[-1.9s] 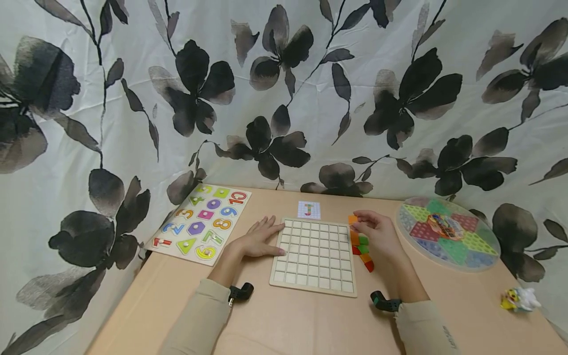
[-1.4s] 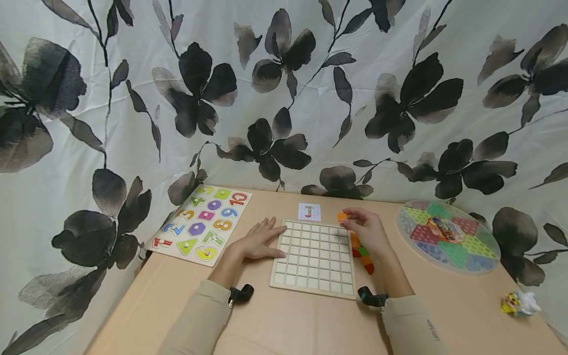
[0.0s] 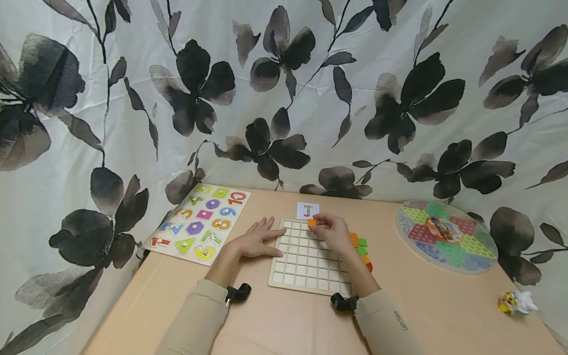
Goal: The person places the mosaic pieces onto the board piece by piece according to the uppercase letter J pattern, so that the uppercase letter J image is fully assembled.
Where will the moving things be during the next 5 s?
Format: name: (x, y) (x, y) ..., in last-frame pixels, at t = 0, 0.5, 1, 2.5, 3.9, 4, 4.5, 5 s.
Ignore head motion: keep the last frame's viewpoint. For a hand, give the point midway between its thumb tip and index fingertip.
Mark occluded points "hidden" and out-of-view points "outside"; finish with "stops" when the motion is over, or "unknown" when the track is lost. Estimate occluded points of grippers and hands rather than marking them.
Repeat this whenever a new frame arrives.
orange square mosaic tile: (311, 223) (306, 232) (304, 235) stops
right hand: (310, 224) (305, 232) (303, 236) (302, 236) (323, 219) (327, 218) (342, 219) (354, 223)

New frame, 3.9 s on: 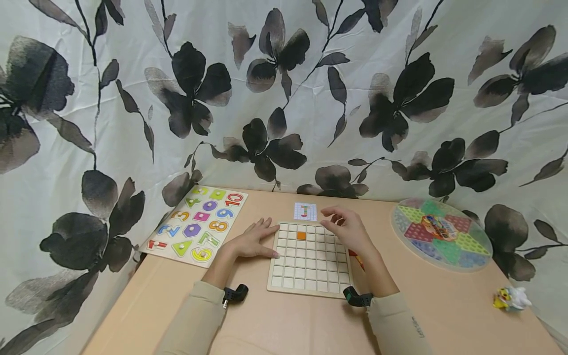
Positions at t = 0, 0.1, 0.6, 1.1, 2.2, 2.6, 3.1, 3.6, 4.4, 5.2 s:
right hand: (320, 218) (324, 217) (339, 218) (350, 222) (355, 238) (356, 240) (356, 241) (357, 240) (358, 240) (361, 230)

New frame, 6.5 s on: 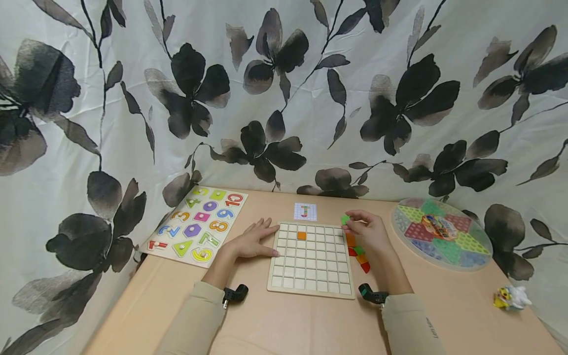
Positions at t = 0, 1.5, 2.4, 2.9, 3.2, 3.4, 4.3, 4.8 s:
green square mosaic tile: (345, 220) (318, 226) (313, 234) stops
right hand: (346, 218) (318, 226) (311, 235) (310, 237) (310, 237) (311, 237) (310, 237) (312, 231)

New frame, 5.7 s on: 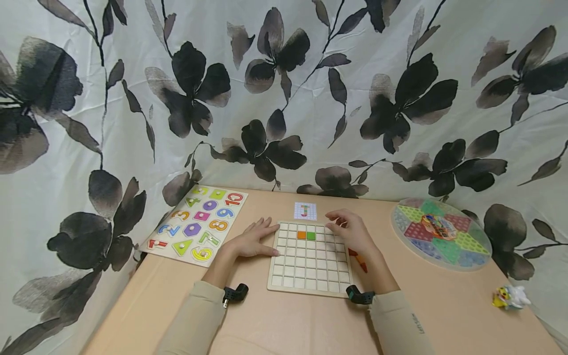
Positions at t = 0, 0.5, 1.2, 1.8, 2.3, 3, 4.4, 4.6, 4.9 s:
right hand: (325, 222) (334, 220) (345, 223) (347, 229) (347, 232) (347, 234) (349, 232) stops

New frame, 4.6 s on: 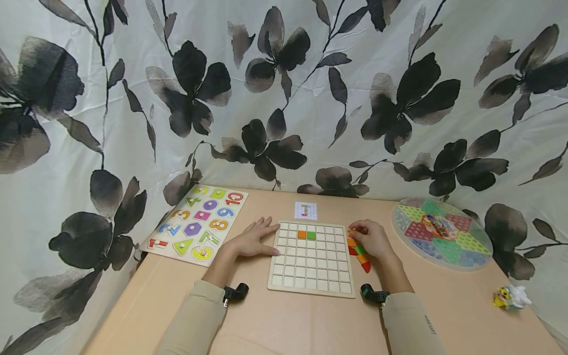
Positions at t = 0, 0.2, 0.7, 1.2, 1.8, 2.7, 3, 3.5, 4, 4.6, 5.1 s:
orange square mosaic tile: (351, 233) (352, 232) (353, 228) (350, 223) (346, 222) (338, 224) (334, 226) (328, 229) (324, 233) stops
right hand: (350, 231) (351, 229) (354, 224) (351, 222) (346, 222) (338, 224) (333, 226) (328, 230) (323, 233) stops

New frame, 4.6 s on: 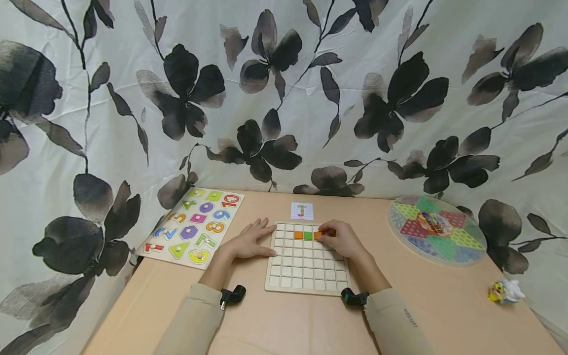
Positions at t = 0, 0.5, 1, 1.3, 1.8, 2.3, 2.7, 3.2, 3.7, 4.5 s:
right hand: (317, 235) (317, 237) (317, 237) (317, 238) (317, 237) (323, 225) (328, 222) (336, 221) (342, 223) (347, 232)

